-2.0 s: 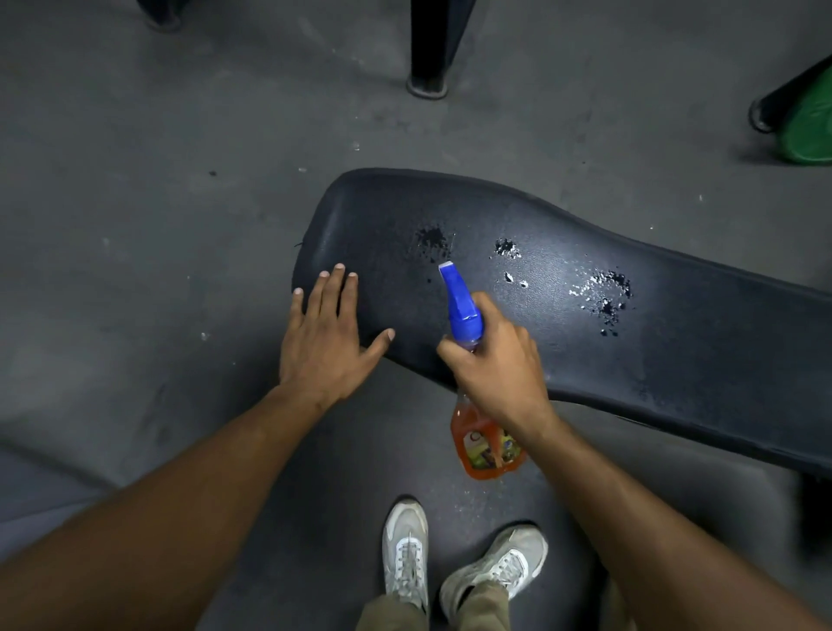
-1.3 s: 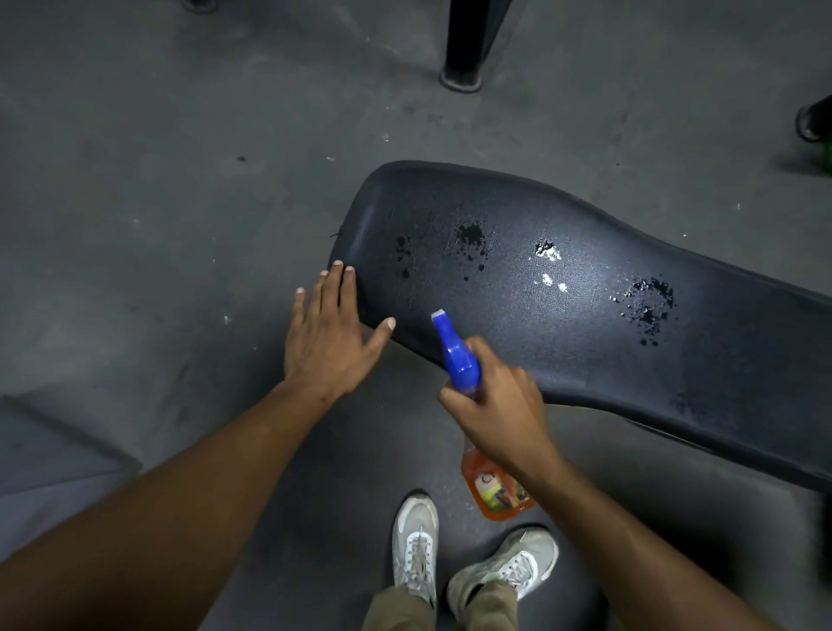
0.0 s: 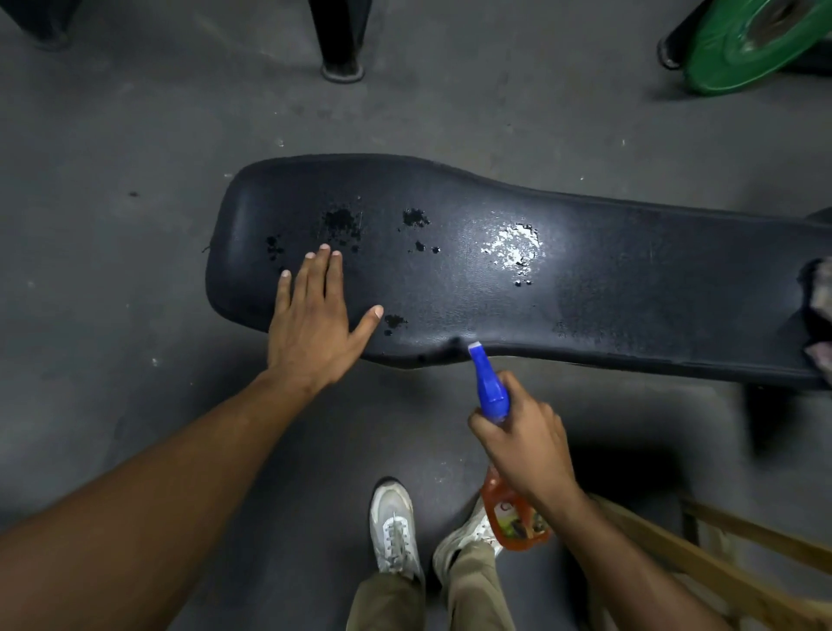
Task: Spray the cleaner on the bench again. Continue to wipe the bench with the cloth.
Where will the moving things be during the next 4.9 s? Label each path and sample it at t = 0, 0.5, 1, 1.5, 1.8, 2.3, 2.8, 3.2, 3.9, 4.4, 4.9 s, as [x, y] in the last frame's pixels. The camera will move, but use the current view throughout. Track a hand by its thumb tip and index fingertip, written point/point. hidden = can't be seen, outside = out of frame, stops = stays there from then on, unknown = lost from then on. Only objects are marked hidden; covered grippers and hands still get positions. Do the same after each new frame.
spray bottle of orange cleaner with blue nozzle: [506, 462] [578, 408] [797, 345] outside outside outside outside stops
grey-green and pink cloth: [820, 312] [820, 312] [820, 312] [820, 312] [820, 312] [820, 312] [820, 312] outside [684, 301] [560, 245] [553, 267]
left hand: [375, 305]/[328, 250] [442, 316]/[405, 255] [609, 318]/[584, 248] [716, 328]/[699, 263] [715, 325]/[703, 260] [715, 326]/[701, 262] [714, 325]/[699, 262] [714, 325]/[701, 263] [536, 306]/[513, 244] [455, 290]/[429, 237] [451, 292]/[426, 240]
right hand: [476, 416]/[496, 407] [573, 371]/[590, 348] outside outside outside outside outside outside [678, 294]/[680, 274] [515, 272]/[535, 236] [530, 319]/[533, 272]

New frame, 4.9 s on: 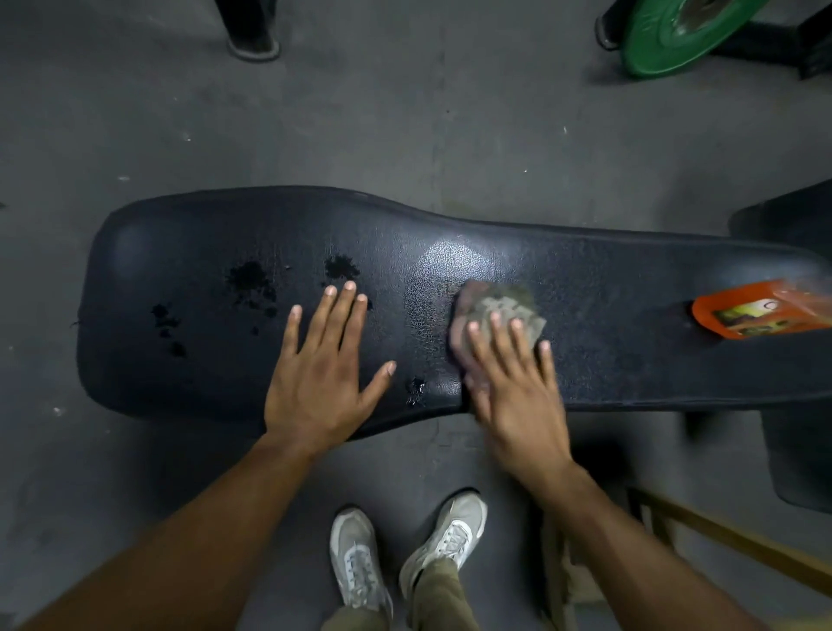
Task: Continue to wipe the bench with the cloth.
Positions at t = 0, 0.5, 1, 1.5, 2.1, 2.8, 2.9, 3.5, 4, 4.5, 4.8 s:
grey-green and pink cloth: [495, 323] [454, 287] [435, 263] [420, 356] [565, 381] [440, 335] [412, 327] [306, 286] [344, 233] [393, 206] [233, 188]
left hand: [386, 358]/[352, 296] [387, 361]/[352, 297] [387, 357]/[353, 294] [331, 353]/[315, 285] [313, 352]/[289, 281] [313, 352]/[289, 284] [311, 353]/[287, 284] [249, 316]/[226, 250] [225, 312]/[201, 249] [234, 307]/[210, 240] [228, 314]/[205, 249]
right hand: [474, 379]/[474, 323] [444, 349]/[437, 293] [423, 315]/[426, 264] [402, 415]/[427, 361] [517, 407]/[562, 384] [400, 365]/[442, 329] [365, 362]/[407, 324] [274, 336]/[313, 290] [317, 260]/[361, 227] [372, 231]/[408, 203] [237, 223]/[257, 185]

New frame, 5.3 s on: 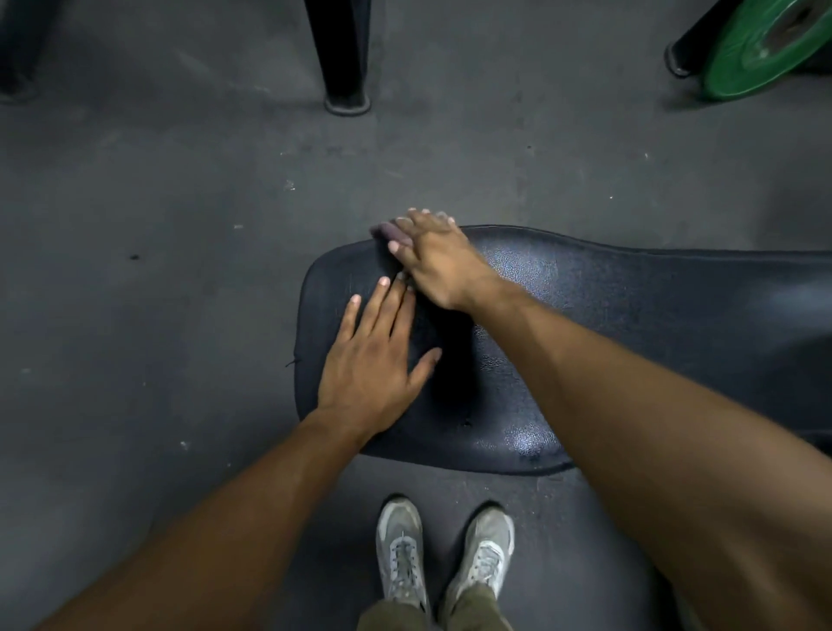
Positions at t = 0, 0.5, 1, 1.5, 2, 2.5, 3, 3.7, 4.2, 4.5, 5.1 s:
grey-green and pink cloth: [400, 230] [464, 264] [457, 269] [480, 301] [521, 385] [401, 387] [461, 413] [380, 295] [299, 272] [336, 247] [362, 298]
left hand: [432, 347]/[403, 287] [426, 345]/[380, 282] [367, 310]/[336, 260] [352, 329]/[328, 273] [353, 330]/[329, 275] [347, 335]/[331, 276] [346, 339]/[331, 278] [309, 352]/[299, 298] [314, 387]/[290, 341] [320, 403]/[287, 360] [302, 365]/[292, 313]
right hand: [392, 240]/[384, 225] [456, 328]/[459, 276] [427, 320]/[445, 275] [423, 348]/[453, 303] [497, 463]/[526, 405] [385, 481]/[404, 410] [414, 490]/[449, 432] [344, 344]/[372, 296] [293, 311]/[288, 266] [326, 276]/[329, 233] [363, 368]/[374, 314]

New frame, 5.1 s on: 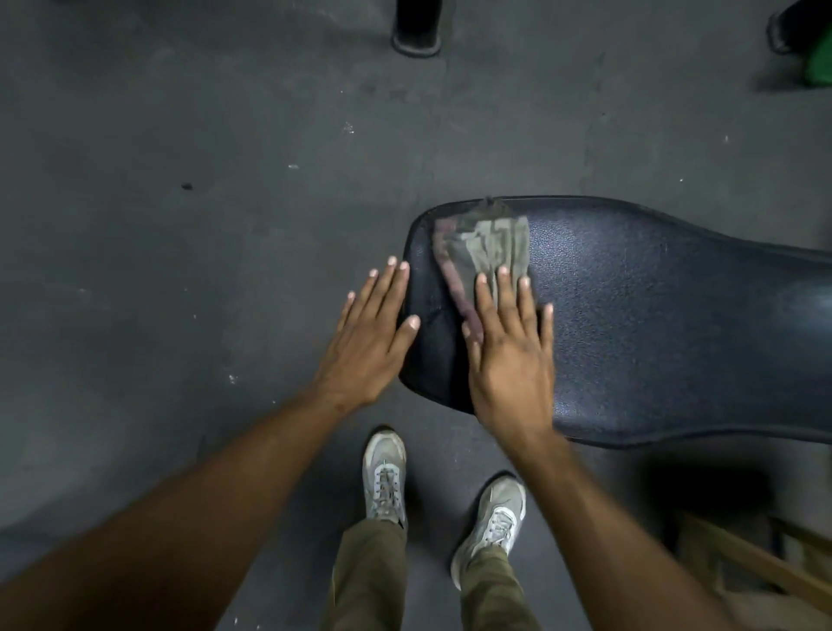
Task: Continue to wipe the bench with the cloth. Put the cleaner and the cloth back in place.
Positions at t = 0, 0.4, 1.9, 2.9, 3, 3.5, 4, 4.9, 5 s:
grey-green and pink cloth: [481, 258] [452, 331] [603, 376] outside outside outside outside outside outside
left hand: [412, 316]/[401, 263] [442, 233]/[461, 192] [474, 306]/[469, 246] [713, 406]/[733, 340] [761, 417]/[782, 347] outside outside outside outside
right hand: [475, 327]/[488, 275] [434, 422]/[442, 355] [584, 420]/[605, 379] outside outside outside outside outside outside

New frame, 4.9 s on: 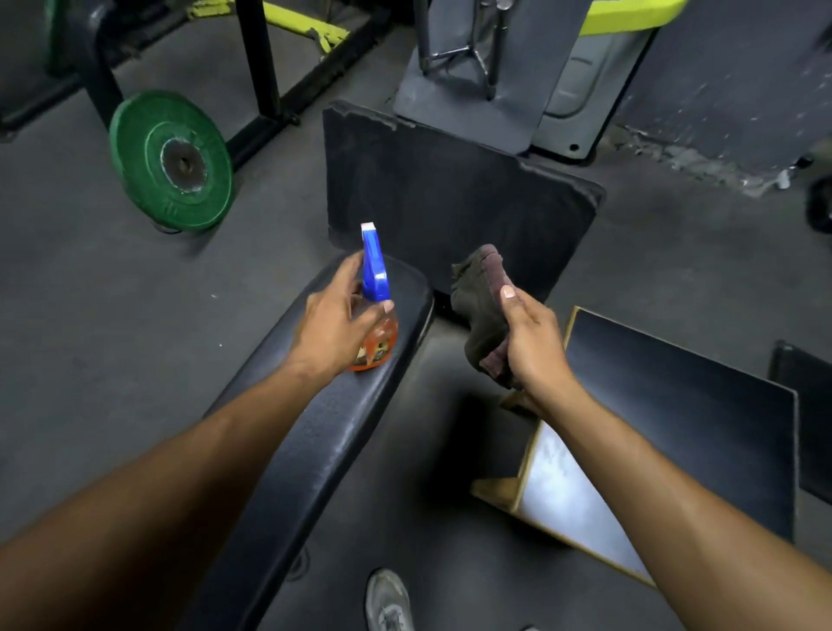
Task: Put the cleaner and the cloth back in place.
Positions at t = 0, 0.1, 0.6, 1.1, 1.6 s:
spray bottle of orange cleaner with blue nozzle: [373, 310] [402, 306] [624, 325] [668, 370] [659, 367]
grey-green and pink cloth: [485, 312] [518, 318] [789, 387] [749, 439] [735, 448]
left hand: [387, 302]/[372, 255] [420, 302]/[404, 250] [711, 333]/[697, 262] [764, 388]/[761, 318] [744, 390]/[746, 338]
right hand: [507, 285]/[483, 281] [541, 290]/[516, 286] outside/[776, 343] [756, 463]/[739, 441] [717, 474]/[716, 452]

